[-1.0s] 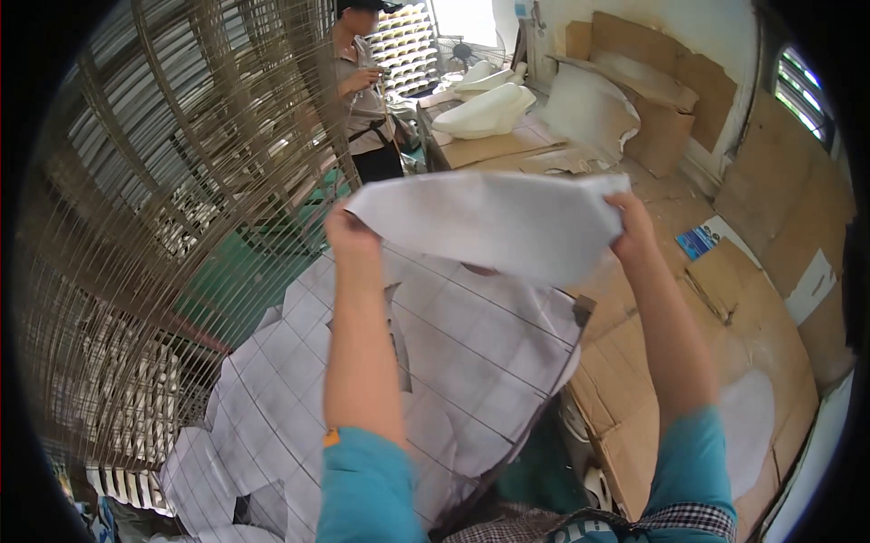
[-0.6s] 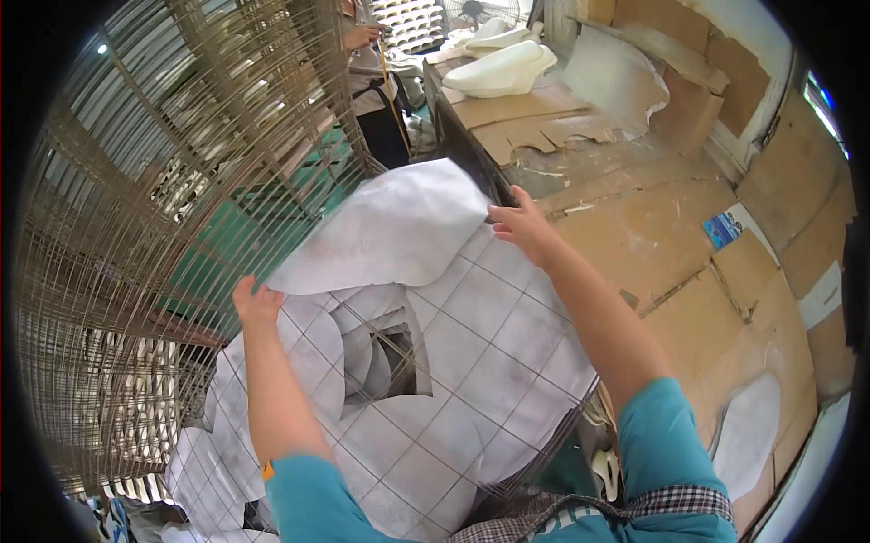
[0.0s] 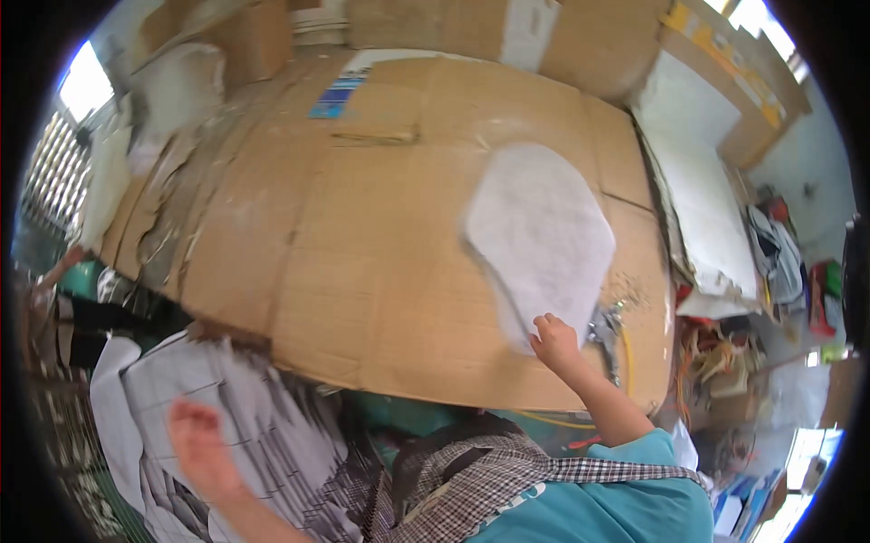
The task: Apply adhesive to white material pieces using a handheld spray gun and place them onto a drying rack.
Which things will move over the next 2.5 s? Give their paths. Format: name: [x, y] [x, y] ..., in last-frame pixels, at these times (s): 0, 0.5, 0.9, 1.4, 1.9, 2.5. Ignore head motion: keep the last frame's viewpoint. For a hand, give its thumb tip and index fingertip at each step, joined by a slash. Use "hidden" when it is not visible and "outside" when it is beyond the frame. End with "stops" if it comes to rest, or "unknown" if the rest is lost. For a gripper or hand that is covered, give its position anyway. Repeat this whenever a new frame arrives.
white fabric piece: [540, 238] [566, 236] [568, 242] [525, 283] [386, 355] [156, 429]
left hand: [184, 425]/[178, 397] [511, 361]/[510, 358] [522, 370]/[517, 356] [469, 395]/[455, 377] [271, 447]/[262, 413] outside/[207, 532]
right hand: [533, 335]/[540, 329] [545, 348]/[548, 344] [521, 354]/[522, 350] [568, 247]/[575, 241] [447, 170]/[436, 172] [153, 278]/[158, 277]

